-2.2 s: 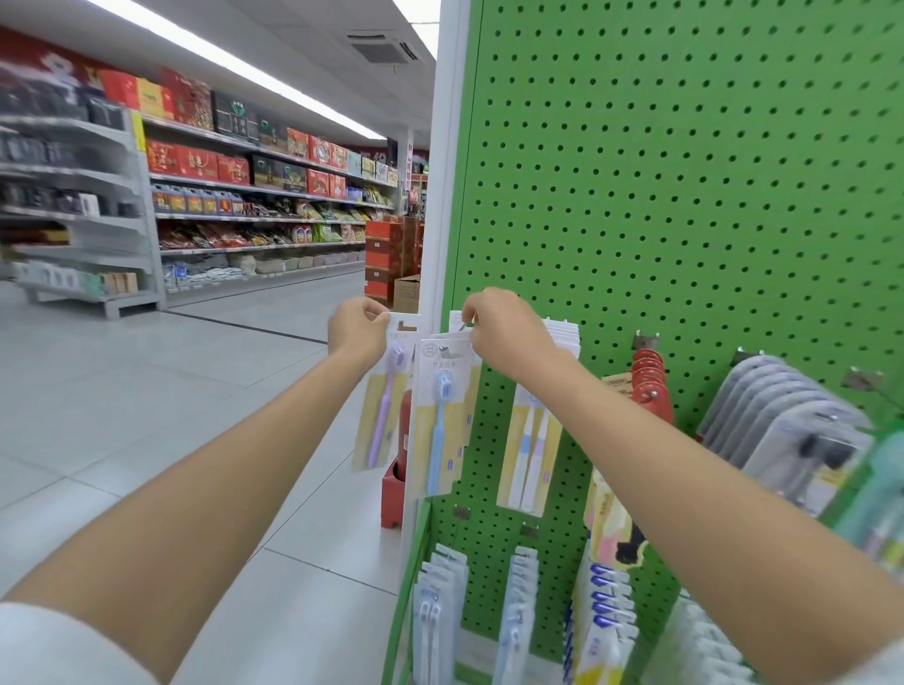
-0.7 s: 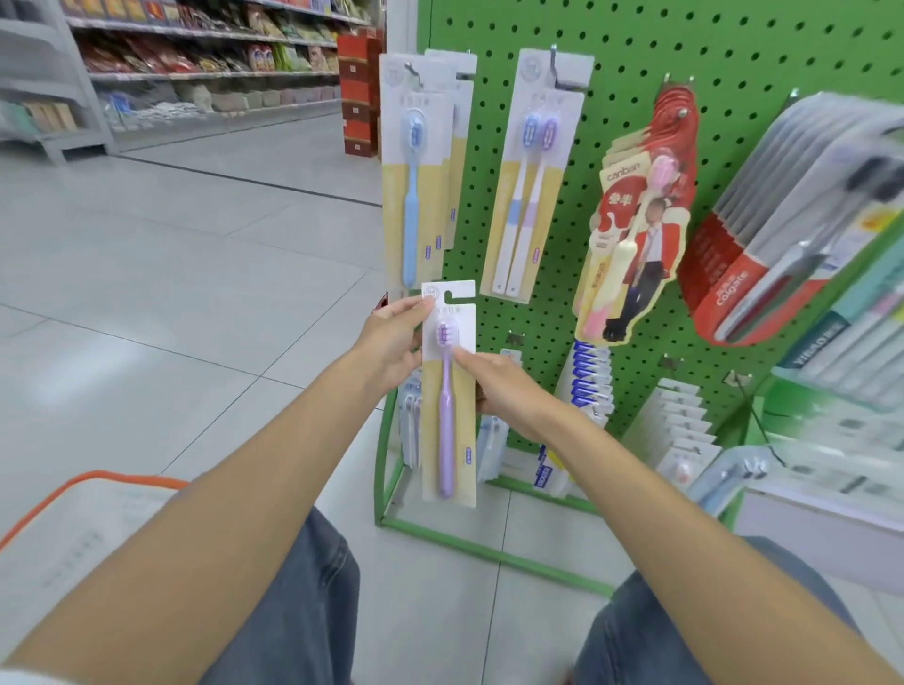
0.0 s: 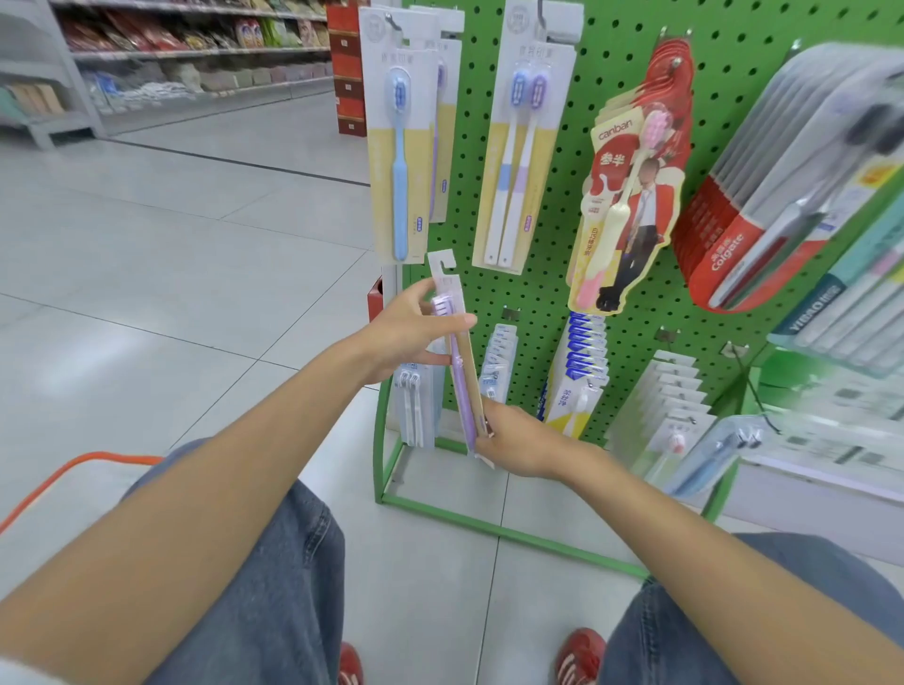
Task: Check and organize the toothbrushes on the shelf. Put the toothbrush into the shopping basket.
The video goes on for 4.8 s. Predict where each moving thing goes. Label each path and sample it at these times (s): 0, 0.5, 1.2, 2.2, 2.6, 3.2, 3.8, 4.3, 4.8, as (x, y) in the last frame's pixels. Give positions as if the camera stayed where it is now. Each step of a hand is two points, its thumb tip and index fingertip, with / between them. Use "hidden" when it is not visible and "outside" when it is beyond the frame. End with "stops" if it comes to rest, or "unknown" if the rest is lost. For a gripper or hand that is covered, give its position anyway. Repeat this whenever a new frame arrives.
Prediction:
purple toothbrush pack: (460, 357) (455, 373) (460, 379) (465, 356) (405, 373) (182, 479) (147, 653) (155, 643) (155, 643)
left hand: (475, 318)/(465, 288) (449, 334)/(472, 305) (468, 336)/(483, 312) (457, 344)/(415, 361) (378, 349)/(329, 337) (163, 488)/(124, 520) outside (135, 569)/(123, 571) (292, 287)/(299, 299)
right hand: (476, 438)/(467, 431) (473, 376)/(472, 381) (486, 342)/(483, 356) (535, 319)/(517, 334) (479, 374)/(475, 373) (268, 423)/(269, 416) (206, 567)/(214, 561) (231, 463)/(232, 465) (435, 261)/(431, 271)

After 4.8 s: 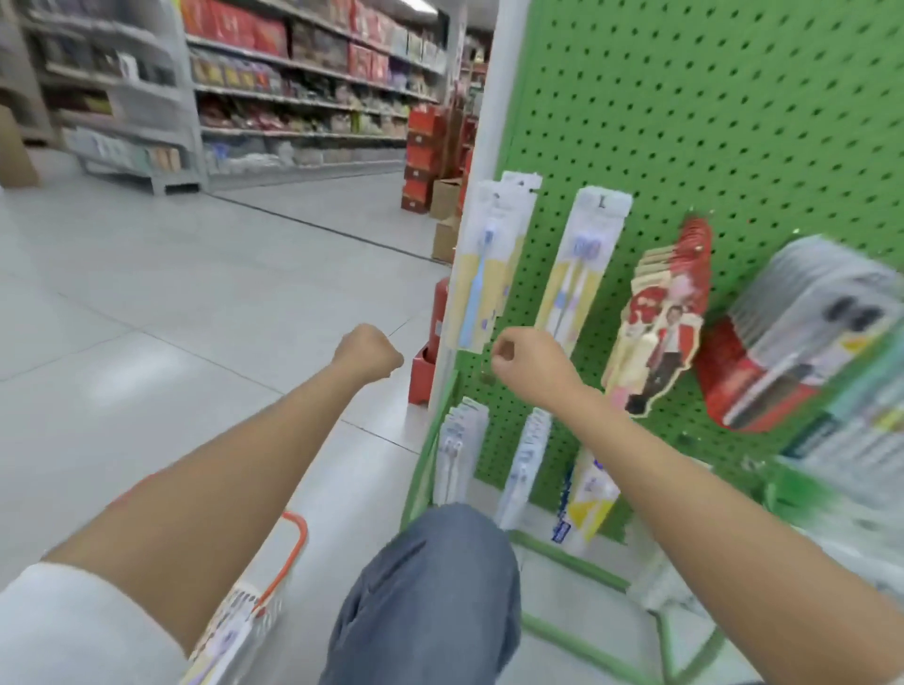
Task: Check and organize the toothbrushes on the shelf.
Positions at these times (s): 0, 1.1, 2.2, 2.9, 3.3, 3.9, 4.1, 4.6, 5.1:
purple toothbrush pack: hidden (516, 246) (436, 259) (521, 430) (516, 452) (528, 466) (528, 472) (527, 482) (550, 484)
left hand: (385, 361)/(387, 369) (513, 191)/(509, 184) (441, 150)/(456, 154) (525, 357)/(530, 349) (509, 382)/(512, 377) (520, 405)/(525, 411) (560, 427)/(531, 404) (536, 454)/(547, 419) (571, 451)/(588, 433)
right hand: (501, 358)/(496, 364) (572, 165)/(556, 177) (516, 160)/(506, 157) (546, 365)/(536, 370) (527, 480)/(512, 468) (529, 564)/(534, 542) (538, 565)/(526, 485) (542, 478)/(550, 461) (595, 443)/(589, 443)

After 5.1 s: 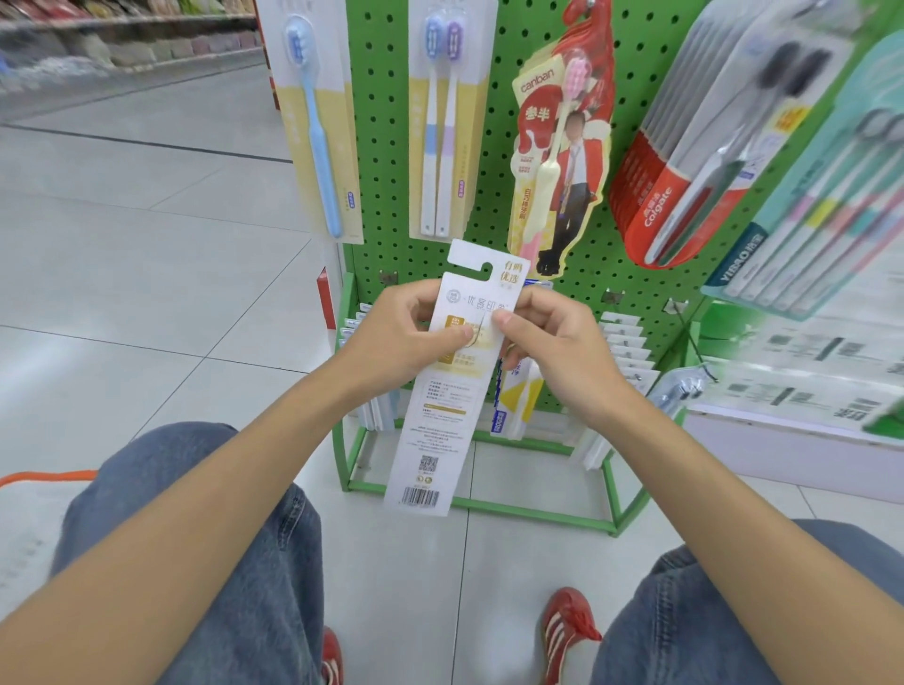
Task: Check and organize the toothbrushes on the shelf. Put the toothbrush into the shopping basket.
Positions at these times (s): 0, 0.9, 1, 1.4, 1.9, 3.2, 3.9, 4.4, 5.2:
purple toothbrush pack: (455, 379) (470, 365) (467, 343) (472, 340) (428, 377) (132, 665) hidden hidden hidden
left hand: (469, 332)/(485, 304) (450, 316)/(473, 341) (470, 331)/(475, 367) (457, 323)/(426, 349) (401, 352)/(351, 323) (101, 682)/outside (264, 381)/(263, 387) (392, 78)/(397, 51) outside/(405, 21)
right hand: (497, 315)/(487, 317) (515, 309)/(498, 308) (522, 304)/(503, 309) (563, 295)/(514, 304) (498, 402)/(494, 397) (155, 548)/(154, 549) (377, 342)/(375, 351) (459, 126)/(455, 47) (470, 43)/outside

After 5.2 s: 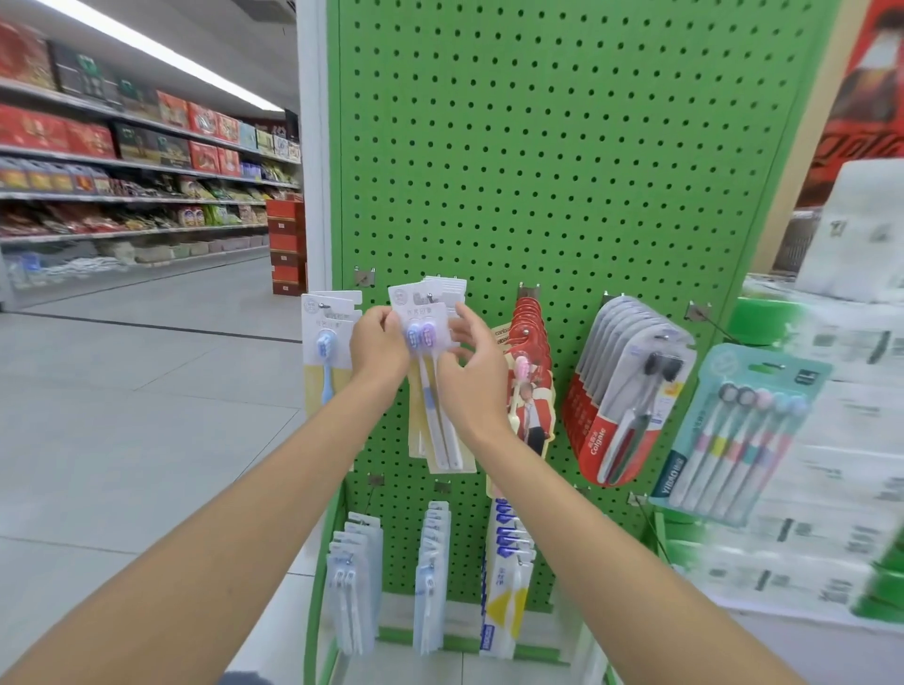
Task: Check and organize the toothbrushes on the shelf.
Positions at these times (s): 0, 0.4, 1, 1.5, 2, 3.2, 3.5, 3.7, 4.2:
blue and purple twin toothbrush pack: (434, 379) (419, 415) (480, 526) (475, 545) (468, 547) (481, 583) (481, 583) (488, 573) (469, 506)
left hand: (385, 316)/(403, 326) (378, 349)/(390, 355) (480, 471)/(483, 467) (468, 512)/(466, 498) (461, 511)/(453, 491) (476, 532)/(494, 510) (474, 531)/(493, 510) (477, 524)/(489, 499) (462, 461)/(452, 426)
right hand: (450, 355)/(458, 305) (428, 377)/(445, 328) (510, 451)/(491, 445) (491, 530)/(476, 550) outside/(475, 663) (509, 524)/(513, 548) (520, 510)/(515, 527) (487, 534)/(508, 504) (471, 478)/(447, 454)

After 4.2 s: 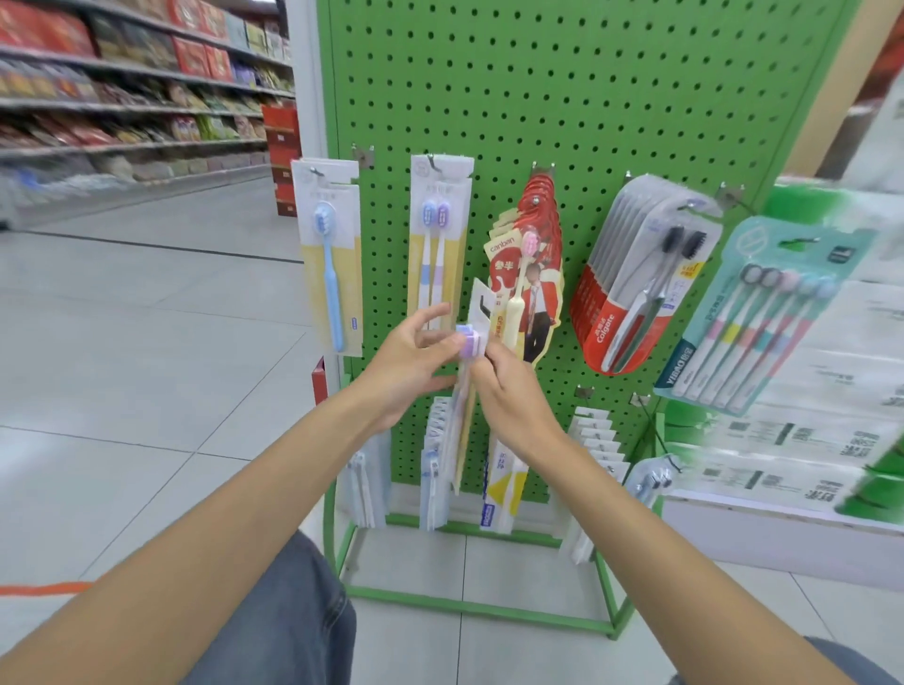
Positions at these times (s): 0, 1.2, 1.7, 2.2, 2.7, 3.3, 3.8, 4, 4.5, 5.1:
blue and purple twin toothbrush pack: (470, 384) (425, 276) (433, 280) (444, 285) (431, 285) (435, 276) (435, 239) stops
blue and purple twin toothbrush pack: hidden hidden hidden hidden (405, 252) (380, 247) (403, 271) (434, 309) (453, 394) (442, 422)
left hand: (464, 336)/(455, 306) (429, 189)/(421, 182) (381, 143)/(401, 130) (430, 165)/(439, 170) (415, 155)/(418, 161) (367, 146)/(368, 154) (388, 137)/(395, 148) (417, 168)/(420, 173) (441, 322)/(450, 325) (418, 361)/(424, 360)
right hand: (473, 352)/(449, 331) (470, 160)/(452, 133) (449, 171)/(446, 163) (453, 167)/(444, 179) (454, 168)/(446, 178) (471, 165)/(450, 168) (407, 153)/(426, 142) (431, 200)/(432, 208) (485, 309)/(471, 336) (445, 484)/(445, 488)

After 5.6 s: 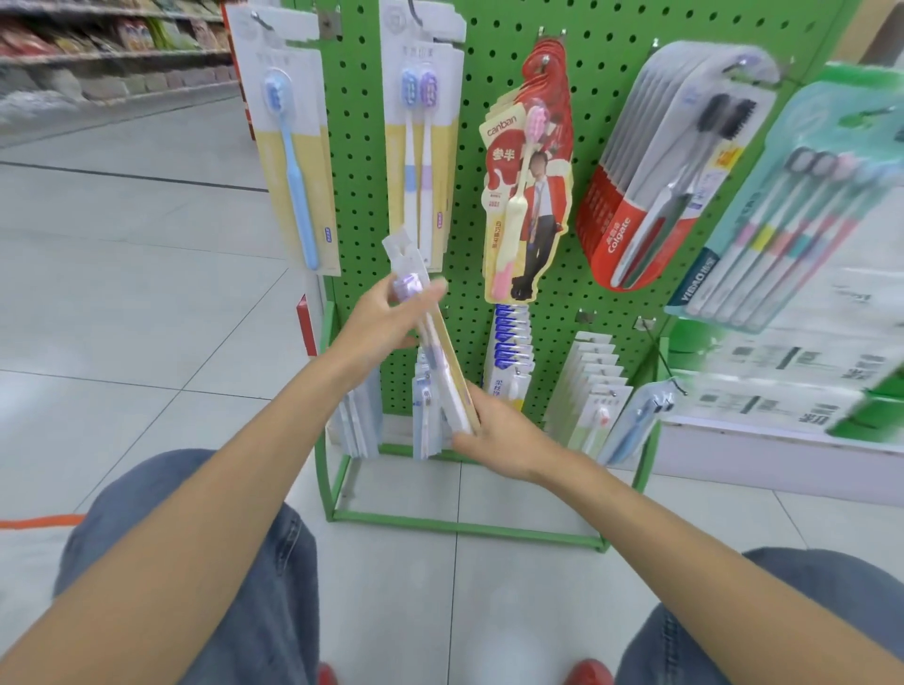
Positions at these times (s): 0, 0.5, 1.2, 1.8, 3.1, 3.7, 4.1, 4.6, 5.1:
blue and purple twin toothbrush pack: (421, 137) (421, 137) (421, 137) (421, 137) (421, 137) (420, 175) (423, 190) (413, 191) (413, 187)
blue and purple twin toothbrush pack: (432, 339) (425, 343) (448, 395) (459, 393) (391, 239) (339, 75) (344, 75) (364, 108) (429, 129)
left hand: (439, 282)/(434, 286) (412, 303)/(419, 271) (453, 323)/(478, 327) (450, 323)/(471, 319) (379, 109)/(384, 127) outside outside outside (379, 13)/(410, 26)
right hand: (456, 441)/(442, 409) (445, 446)/(453, 421) (499, 328)/(495, 330) (465, 356)/(468, 322) (473, 168)/(448, 126) (449, 12)/(422, 5) (443, 4)/(417, 11) outside/(420, 11) outside

